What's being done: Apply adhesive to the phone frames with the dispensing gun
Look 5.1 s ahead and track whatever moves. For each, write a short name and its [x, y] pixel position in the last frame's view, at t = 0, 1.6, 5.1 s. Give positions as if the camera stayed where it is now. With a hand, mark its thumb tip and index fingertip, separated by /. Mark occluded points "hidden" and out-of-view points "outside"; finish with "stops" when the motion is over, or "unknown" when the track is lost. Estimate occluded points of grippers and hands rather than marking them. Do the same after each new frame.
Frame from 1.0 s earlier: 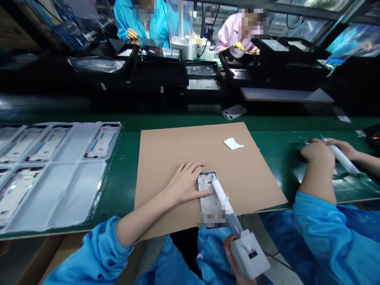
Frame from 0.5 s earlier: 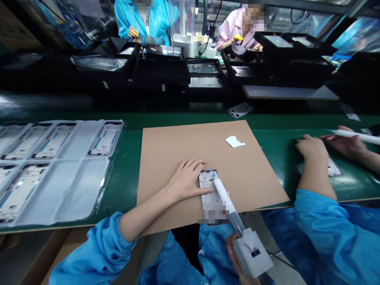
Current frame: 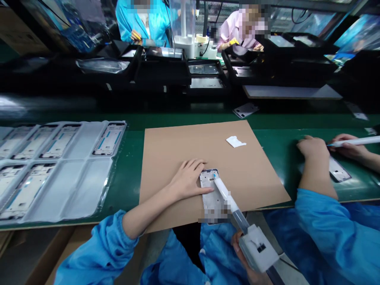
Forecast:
gray adhesive dispensing gun: [250, 236] [269, 174] [260, 257]
white phone frame: [213, 196] [231, 196] [250, 102]
white phone frame: [109, 139] [109, 139] [222, 190]
left hand: [214, 190]/[207, 172] [205, 217]/[211, 195] [223, 186]/[217, 170]
right hand: [298, 146]/[298, 150] [258, 176]/[245, 159] [305, 147]/[304, 149]

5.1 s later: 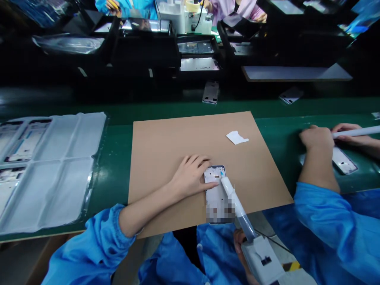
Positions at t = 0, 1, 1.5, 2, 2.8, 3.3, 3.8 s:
gray adhesive dispensing gun: [255, 245] [254, 239] [254, 236] [255, 232] [249, 237] [250, 233] [250, 230]

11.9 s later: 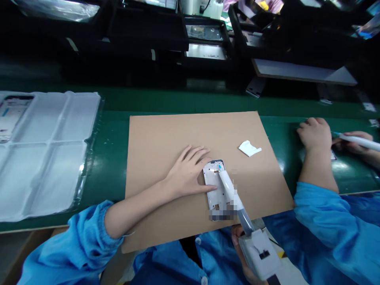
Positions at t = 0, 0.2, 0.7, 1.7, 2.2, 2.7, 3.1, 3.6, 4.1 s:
gray adhesive dispensing gun: [254, 241] [254, 240] [254, 233] [251, 223] [247, 226] [247, 225] [246, 224] [241, 222] hidden

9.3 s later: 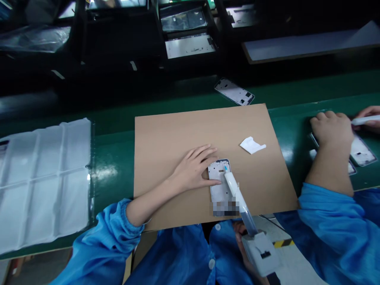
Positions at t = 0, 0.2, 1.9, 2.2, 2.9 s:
gray adhesive dispensing gun: [256, 242] [255, 240] [263, 230] [261, 229] [254, 232]
right hand: [315, 122]/[313, 126] [316, 122]/[314, 126] [315, 121]/[312, 125] [314, 121]/[311, 126] [304, 126]/[301, 128]

